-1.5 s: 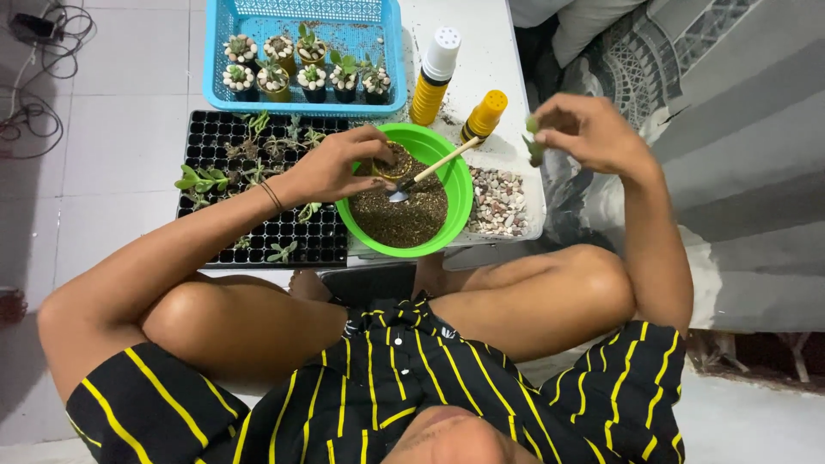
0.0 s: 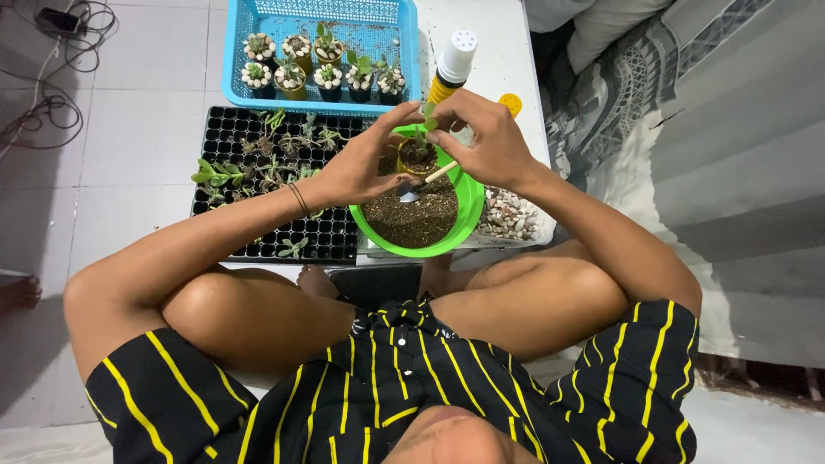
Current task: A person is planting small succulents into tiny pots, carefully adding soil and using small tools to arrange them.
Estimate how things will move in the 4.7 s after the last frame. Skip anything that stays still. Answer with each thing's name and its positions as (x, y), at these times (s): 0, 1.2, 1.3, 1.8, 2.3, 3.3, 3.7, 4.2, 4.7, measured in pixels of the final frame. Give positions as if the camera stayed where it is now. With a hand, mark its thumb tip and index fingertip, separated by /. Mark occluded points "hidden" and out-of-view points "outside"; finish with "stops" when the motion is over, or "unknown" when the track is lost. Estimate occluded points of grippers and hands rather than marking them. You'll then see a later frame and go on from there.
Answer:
small green succulent cutting: (427, 126) (423, 137) (422, 136) (407, 127) (406, 128) (396, 128) (408, 132) (417, 134) (418, 131)
tiny yellow pot with soil: (416, 156) (414, 159) (413, 158) (401, 148) (399, 148) (389, 150) (400, 153) (407, 156) (408, 153)
mini shovel with wooden handle: (431, 178) (431, 178) (431, 178) (431, 178) (427, 161) (463, 156) (472, 137) (470, 148) (471, 152)
left hand: (410, 171)/(416, 97) (402, 174)/(429, 119) (400, 173)/(428, 117) (394, 170)/(407, 105) (391, 169)/(404, 104) (386, 163)/(398, 100) (400, 170)/(411, 107) (410, 172)/(419, 110) (410, 171)/(420, 107)
right hand: (432, 133)/(432, 124) (429, 142)/(436, 115) (428, 142)/(435, 114) (449, 153)/(443, 146) (441, 157)/(435, 151) (496, 149)/(490, 141) (509, 133)/(500, 119) (502, 144)/(488, 120) (510, 147)/(492, 122)

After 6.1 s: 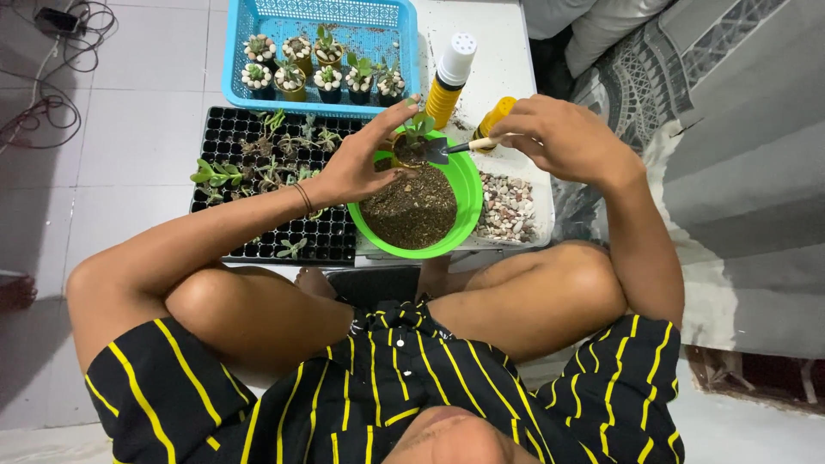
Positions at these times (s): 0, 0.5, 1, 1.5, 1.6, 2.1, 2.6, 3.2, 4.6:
mini shovel with wooden handle: (469, 146) (475, 135) (474, 144) (461, 156) (461, 153) (472, 145) (473, 143) (478, 144) (439, 195)
right hand: (510, 138)/(501, 139) (517, 132)/(506, 131) (514, 139)/(503, 138) (497, 147)/(486, 149) (498, 146)/(485, 148) (510, 140)/(497, 140) (513, 139)/(500, 137) (518, 140)/(504, 137) (466, 184)/(451, 185)

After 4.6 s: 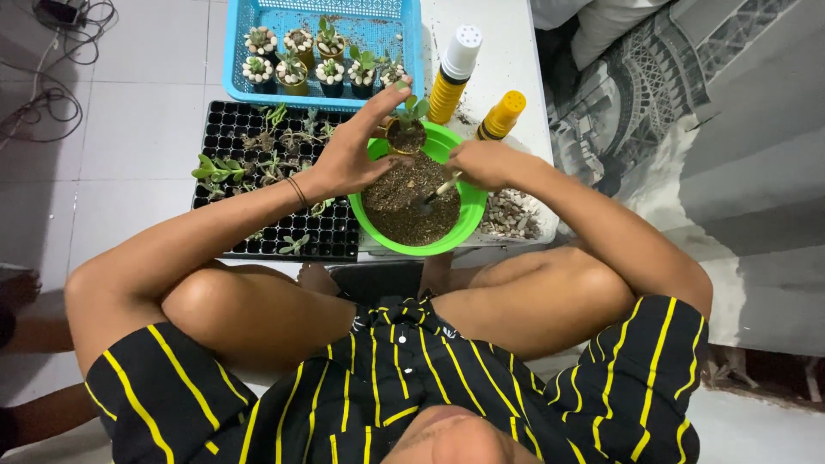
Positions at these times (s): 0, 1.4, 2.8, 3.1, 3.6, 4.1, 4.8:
mini shovel with wooden handle: (442, 189) (453, 148) (447, 156) (456, 157) stops
right hand: (469, 179)/(454, 180) (503, 146)/(481, 135) (491, 167)/(472, 152) (508, 169)/(483, 152) (508, 169)/(484, 153) (498, 171)/(475, 153) (502, 169)/(474, 151)

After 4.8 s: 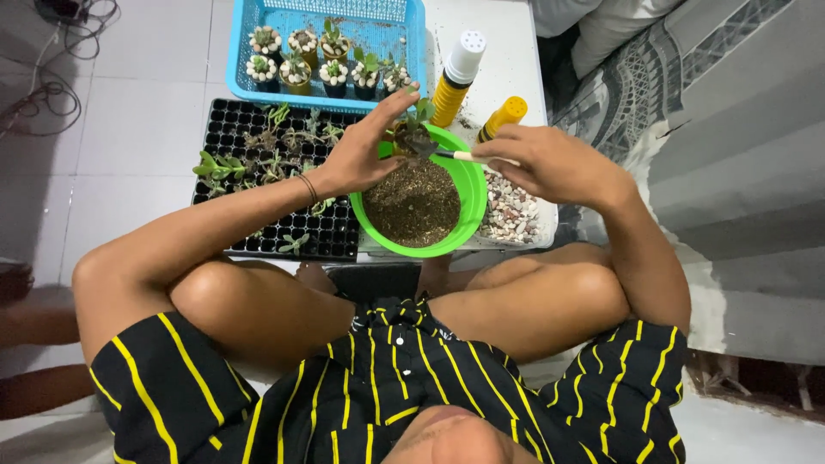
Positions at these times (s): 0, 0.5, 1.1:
mini shovel with wooden handle: (455, 156) (455, 157) (473, 180)
right hand: (503, 172)/(476, 153) (502, 173)/(477, 156) (520, 180)/(499, 166)

